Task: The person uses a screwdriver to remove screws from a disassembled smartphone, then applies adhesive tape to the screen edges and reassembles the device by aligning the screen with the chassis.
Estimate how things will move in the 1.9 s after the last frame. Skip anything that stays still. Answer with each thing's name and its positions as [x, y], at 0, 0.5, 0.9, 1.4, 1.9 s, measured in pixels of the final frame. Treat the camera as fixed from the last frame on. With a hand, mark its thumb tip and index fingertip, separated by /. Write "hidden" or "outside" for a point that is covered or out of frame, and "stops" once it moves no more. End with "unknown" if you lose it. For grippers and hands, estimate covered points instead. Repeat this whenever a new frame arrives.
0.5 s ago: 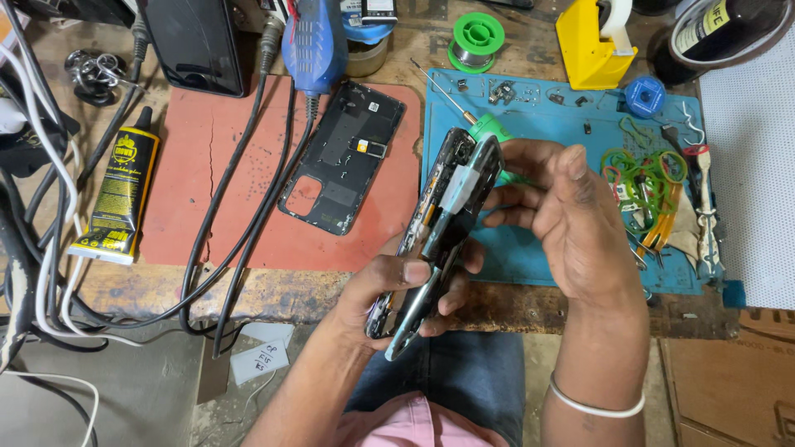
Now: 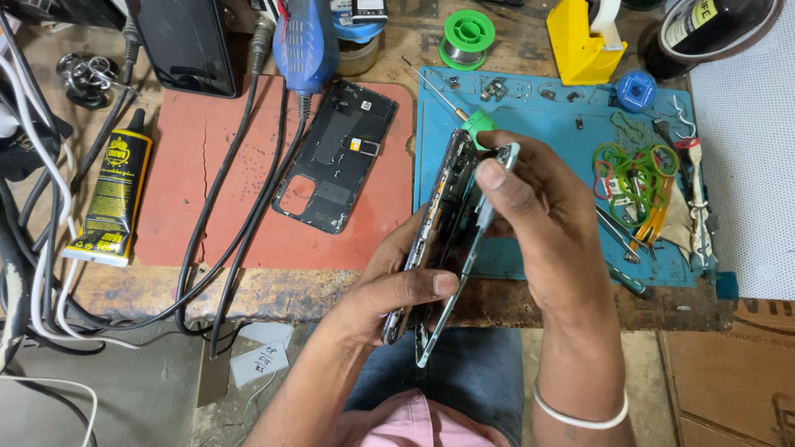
opened smartphone body with battery and circuit board: [430, 236] [413, 227] [413, 229] [408, 233] [414, 236]
light blue phone chassis frame: [468, 252] [486, 239] [489, 235] [509, 236] [511, 244]
left hand: [440, 282]/[465, 209] [417, 262]/[463, 216] [414, 267]/[460, 213] [391, 284]/[467, 210] [398, 290]/[466, 237]
right hand: [500, 167]/[483, 139] [547, 144]/[485, 128] [552, 141]/[486, 125] [587, 146]/[509, 121] [596, 150]/[516, 128]

